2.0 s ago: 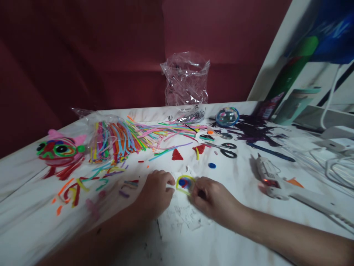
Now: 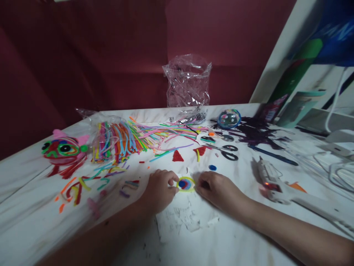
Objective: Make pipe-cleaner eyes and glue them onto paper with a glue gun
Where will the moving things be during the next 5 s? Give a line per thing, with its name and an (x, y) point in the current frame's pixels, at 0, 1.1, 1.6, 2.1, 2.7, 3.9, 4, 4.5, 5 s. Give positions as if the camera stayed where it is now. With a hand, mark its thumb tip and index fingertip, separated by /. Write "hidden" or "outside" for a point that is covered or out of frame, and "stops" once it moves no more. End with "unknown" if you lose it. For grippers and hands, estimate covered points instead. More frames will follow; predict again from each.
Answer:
left hand: (173, 190)/(178, 184) (173, 190)/(178, 184) (172, 189)/(178, 184) (173, 189)/(178, 184) (173, 189)/(178, 184) (173, 187)/(176, 186) (173, 187)/(176, 186) (168, 175)/(172, 175) (181, 189)/(179, 173)
right hand: (200, 186)/(200, 190) (198, 185)/(198, 193) (198, 184)/(194, 192) (202, 180)/(197, 182) (202, 170)/(205, 171) (205, 176)/(200, 178) (205, 175)/(200, 177) (207, 163)/(206, 165) (205, 180)/(200, 181)

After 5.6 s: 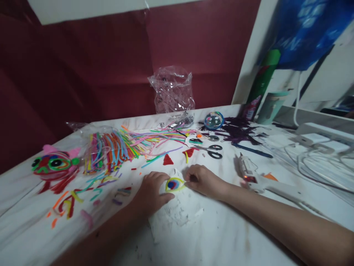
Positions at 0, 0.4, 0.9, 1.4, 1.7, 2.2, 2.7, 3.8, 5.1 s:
left hand: (169, 195)/(171, 180) (176, 184)/(175, 181) (177, 183)/(177, 180) (177, 184)/(178, 180) (176, 186)/(178, 181) (177, 186)/(178, 181) (177, 185)/(179, 181) (176, 184)/(178, 181) (175, 180)/(176, 178)
right hand: (189, 183)/(188, 184) (188, 181)/(189, 184) (190, 180)/(184, 182) (192, 181)/(187, 186) (189, 184)/(184, 191) (187, 185)/(186, 191) (188, 184)/(182, 190) (192, 178)/(186, 180) (188, 179)/(185, 180)

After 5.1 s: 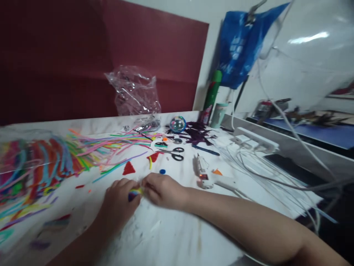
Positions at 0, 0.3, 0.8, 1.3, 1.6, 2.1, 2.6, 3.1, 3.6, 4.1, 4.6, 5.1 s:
yellow-rimmed pipe-cleaner eye: (134, 194) (139, 192) (132, 198) (130, 199) (130, 200) (122, 214) (122, 214) (122, 214) (122, 214) (117, 222) (125, 203) (127, 205)
smudged white paper sheet: (133, 225) (133, 225) (133, 225) (133, 225) (133, 225) (133, 225) (133, 225) (133, 235) (131, 254) (117, 242) (123, 225) (131, 226)
left hand: (136, 194)/(138, 191) (137, 191)/(138, 190) (138, 196)/(140, 192) (139, 197)/(140, 193) (139, 197)/(141, 193) (128, 186)/(133, 185) (125, 191)/(132, 189) (130, 192)/(138, 192) (133, 195)/(141, 191) (132, 193)/(140, 188) (122, 181)/(128, 185) (130, 195)/(130, 195)
right hand: (149, 190)/(145, 192) (150, 188)/(150, 191) (156, 181)/(150, 184) (152, 187)/(146, 191) (155, 183)/(149, 187) (155, 180)/(150, 182) (152, 183)/(147, 182) (149, 188)/(140, 182) (141, 198)/(140, 192) (134, 201)/(146, 211) (140, 190)/(159, 194) (141, 188)/(157, 194)

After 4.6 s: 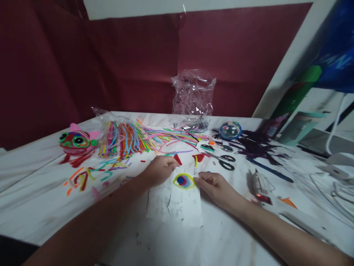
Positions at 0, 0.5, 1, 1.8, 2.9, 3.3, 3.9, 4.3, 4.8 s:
yellow-rimmed pipe-cleaner eye: (184, 181) (187, 182) (187, 188) (187, 178) (187, 178) (186, 179) (188, 182) (187, 179) (191, 173)
smudged white paper sheet: (175, 198) (181, 202) (181, 206) (182, 196) (183, 194) (183, 195) (184, 199) (184, 192) (189, 191)
left hand: (177, 164)/(179, 170) (183, 178)/(181, 178) (185, 179)/(182, 183) (183, 171)/(180, 176) (183, 171)/(180, 175) (184, 172)/(180, 177) (185, 174)/(181, 179) (183, 172)/(180, 177) (183, 176)/(181, 175)
right hand: (193, 177)/(208, 188) (195, 175)/(206, 187) (191, 181)/(202, 191) (194, 177)/(207, 186) (195, 174)/(199, 183) (195, 174)/(200, 184) (193, 175)/(204, 185) (198, 166)/(198, 171) (198, 169)/(207, 178)

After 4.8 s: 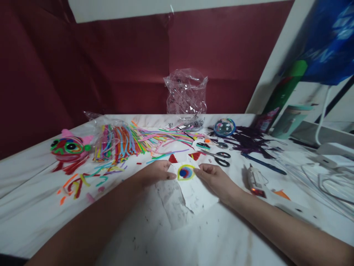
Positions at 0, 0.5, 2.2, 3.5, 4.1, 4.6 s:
yellow-rimmed pipe-cleaner eye: (185, 173) (186, 175) (193, 156) (185, 165) stops
smudged white paper sheet: (184, 191) (183, 194) (182, 170) (180, 178) stops
left hand: (178, 177)/(177, 175) (181, 183)/(169, 183) (176, 163)/(175, 157) (177, 167)/(172, 158) (177, 168)/(175, 160) (175, 165)/(174, 161)
right hand: (192, 168)/(202, 177) (192, 169)/(201, 178) (199, 160)/(201, 165) (193, 168)/(200, 179) (196, 163)/(202, 177) (195, 164)/(205, 176)

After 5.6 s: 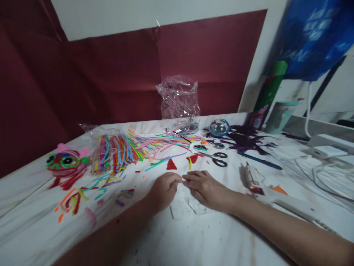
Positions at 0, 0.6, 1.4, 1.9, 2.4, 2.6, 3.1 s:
left hand: (177, 184)/(185, 184) (169, 188)/(176, 188) (162, 198)/(161, 193) unknown
right hand: (192, 188)/(181, 188) (193, 184)/(187, 186) (221, 154)/(196, 168) unknown

